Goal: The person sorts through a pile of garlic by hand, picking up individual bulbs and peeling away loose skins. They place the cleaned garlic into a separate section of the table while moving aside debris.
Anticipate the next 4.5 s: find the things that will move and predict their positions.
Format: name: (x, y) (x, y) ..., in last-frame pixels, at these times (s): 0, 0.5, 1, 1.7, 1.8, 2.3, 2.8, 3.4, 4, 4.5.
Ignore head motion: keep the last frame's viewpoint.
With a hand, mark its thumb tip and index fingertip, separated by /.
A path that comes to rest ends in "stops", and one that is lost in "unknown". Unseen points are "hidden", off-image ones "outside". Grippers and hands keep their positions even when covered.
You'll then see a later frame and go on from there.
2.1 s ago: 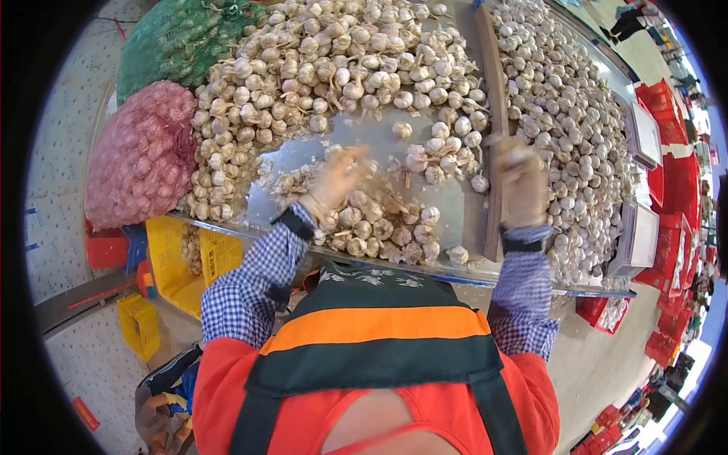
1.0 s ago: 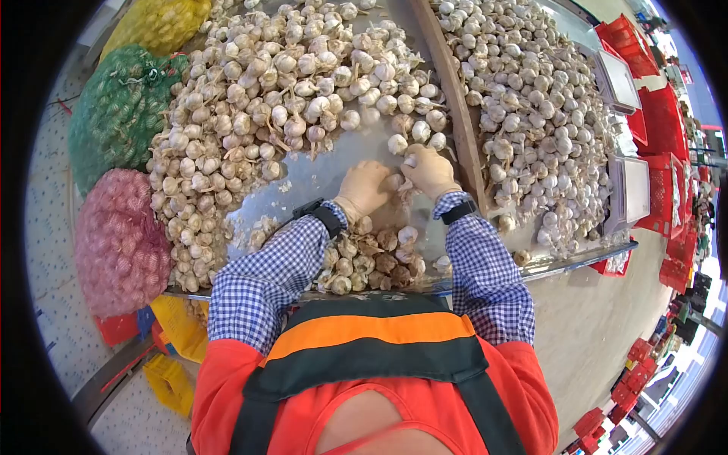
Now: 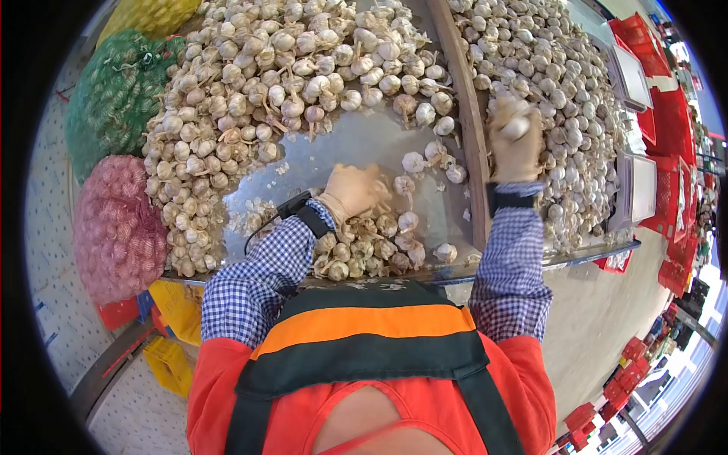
round white garlic bulb: (456, 174) (456, 174) (461, 174) (514, 153) (561, 130) (487, 156) (452, 185) hidden hidden hidden
white garlic bulb: hidden (373, 182) (364, 174) (370, 184) (366, 178) (363, 179) (378, 188) (374, 186) (556, 108) hidden
left hand: (382, 190)/(374, 171) (379, 192)/(380, 168) (363, 165)/(374, 161) (381, 189)/(386, 173) (372, 176)/(381, 171) (361, 160)/(382, 168) (388, 188)/(398, 172) (372, 164)/(394, 185) (412, 115)/(409, 100) (404, 163)/(409, 145)
right hand: (538, 112)/(512, 98) (408, 170)/(402, 155) (450, 181)/(455, 161) (536, 135)/(515, 119) (570, 125)/(555, 108) (513, 148)/(494, 124) (450, 203)/(474, 135) (423, 208)/(419, 179) (556, 109)/(528, 99) (426, 149)/(432, 136)

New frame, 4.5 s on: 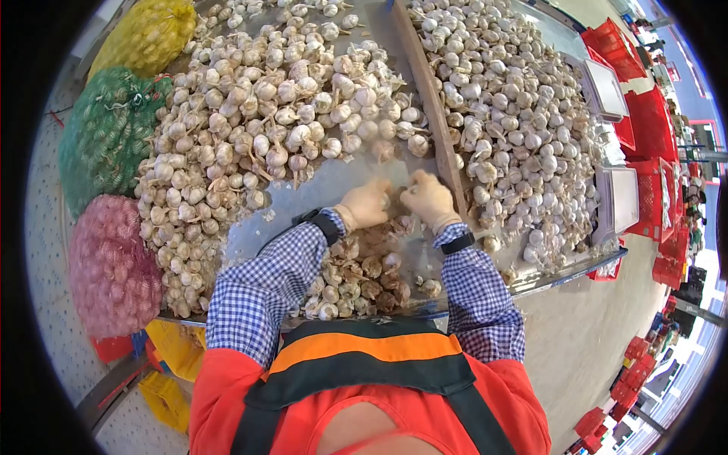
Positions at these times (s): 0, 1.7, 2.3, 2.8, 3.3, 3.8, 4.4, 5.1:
cream garlic bulb: hidden (361, 207) (384, 225) hidden hidden hidden hidden hidden
pinkish garlic bulb: hidden hidden hidden (301, 151) (301, 188) hidden hidden hidden
white garlic bulb: hidden hidden hidden (326, 146) (468, 109) hidden hidden hidden
tan garlic bulb with stem: hidden hidden hidden hidden hidden hidden (284, 199) (310, 205)
white garlic bulb: hidden hidden hidden hidden hidden hidden (322, 186) (518, 109)
left hand: (384, 207)/(388, 188) (360, 188)/(369, 169) (386, 236)/(378, 202) (308, 165)/(296, 153) (312, 192)/(297, 163) (307, 171)/(289, 146) (272, 187)/(287, 176) (299, 188)/(330, 207)
right hand: (404, 192)/(410, 178) (386, 187)/(379, 174) (382, 225)/(377, 215) (322, 150)/(331, 140) (485, 100)/(467, 96) (331, 170)/(340, 166) (322, 204)/(315, 175) (542, 121)/(507, 100)

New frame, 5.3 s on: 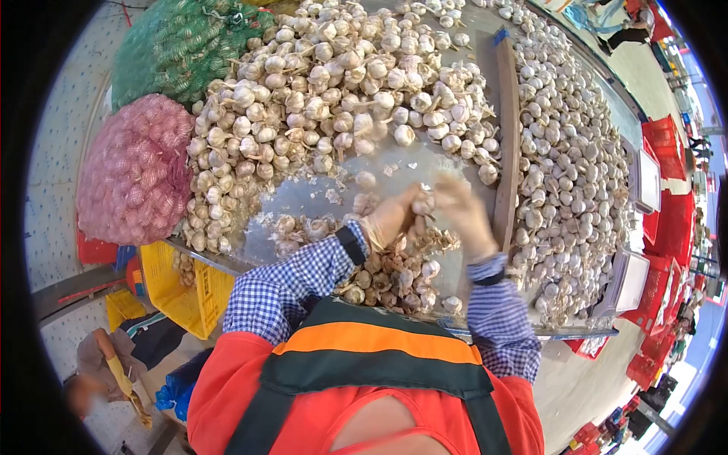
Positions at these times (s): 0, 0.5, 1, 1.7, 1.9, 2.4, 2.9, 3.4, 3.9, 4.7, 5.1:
white garlic bulb: (404, 134) (401, 133) (409, 229) hidden hidden hidden hidden hidden hidden hidden hidden
long-stemmed garlic bulb: hidden hidden hidden hidden hidden (381, 149) (381, 149) (378, 146) (402, 189) (444, 238) (543, 184)
small white garlic bulb: hidden hidden hidden hidden hidden (313, 149) (327, 175) hidden hidden hidden hidden
left hand: (415, 181)/(432, 206) (370, 152)/(366, 138) (369, 158)/(385, 156) (353, 145)/(341, 137) (376, 165)/(369, 156) (326, 155)/(318, 151) (339, 180)/(337, 165) (342, 148)/(332, 139) (374, 202)/(365, 193) (417, 214)/(418, 197) (360, 199)/(361, 197)
right hand: (436, 197)/(442, 176) (396, 146)/(405, 125) (411, 241)/(415, 210) (406, 226)/(406, 208) (385, 129)/(385, 118) (378, 176)/(374, 161) (363, 198)/(358, 192) (374, 149)/(382, 140) (400, 201)/(394, 180) (479, 233)/(447, 217) (570, 204)/(558, 176)

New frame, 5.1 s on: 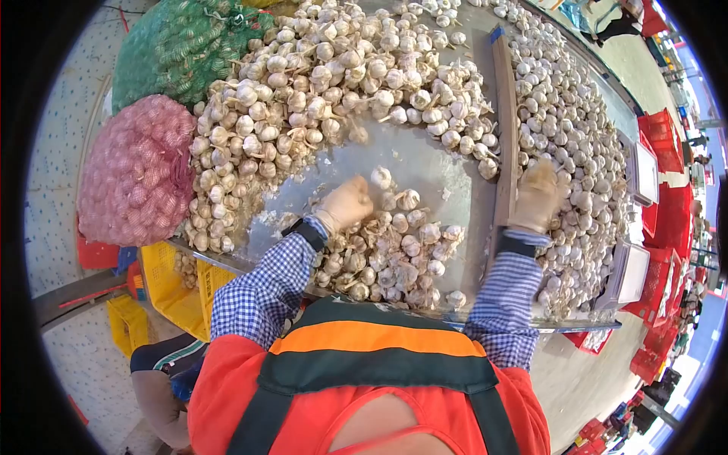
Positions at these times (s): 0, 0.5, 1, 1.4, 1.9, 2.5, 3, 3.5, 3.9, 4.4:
cream garlic bulb: hidden hidden (375, 182) (379, 211) hidden hidden hidden hidden hidden hidden
handful of white garlic bulbs: hidden hidden (407, 149) (443, 209) (438, 233) (430, 248) (485, 221) hidden hidden hidden
small garlic bulb: hidden hidden hidden hidden hidden hidden hidden hidden (308, 161) (360, 156)
left hand: (363, 195)/(364, 194) (364, 150)/(355, 139) (378, 187)/(385, 174) (388, 181)/(410, 185) (442, 218)/(438, 201) (439, 219)/(445, 217) (382, 207)/(384, 189) (336, 173)/(330, 158) (322, 158)/(319, 162) (368, 162)/(362, 151)
right hand: (569, 195)/(556, 167) (389, 143)/(387, 133) (402, 152)/(411, 147) (461, 189)/(429, 191) (428, 233)/(433, 209) (448, 230)/(426, 215) (515, 219)/(504, 207) (404, 124)/(406, 112) (368, 155)/(367, 142) (449, 132)/(447, 133)

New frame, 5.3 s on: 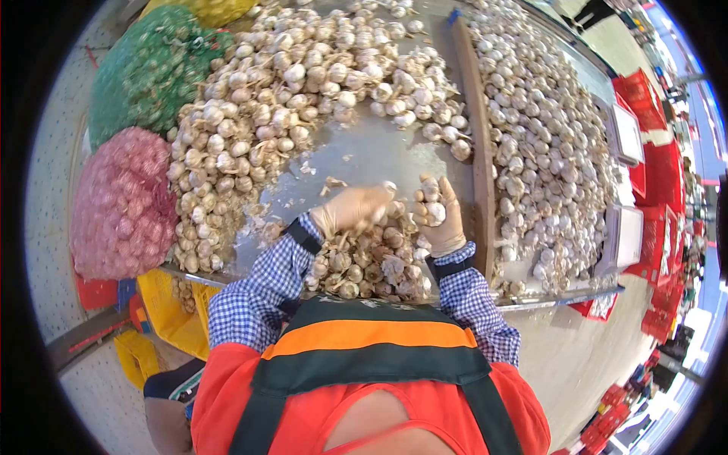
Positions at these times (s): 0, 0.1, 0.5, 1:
handful of garlic bulbs: (430, 202) (433, 207) (432, 211) (540, 154)
left hand: (383, 199)/(383, 204) (393, 229)/(387, 215) (411, 181)/(415, 174) (428, 121)/(429, 111)
right hand: (444, 179)/(422, 177) (451, 184)/(427, 180) (452, 189)/(429, 185) (538, 151)/(519, 138)

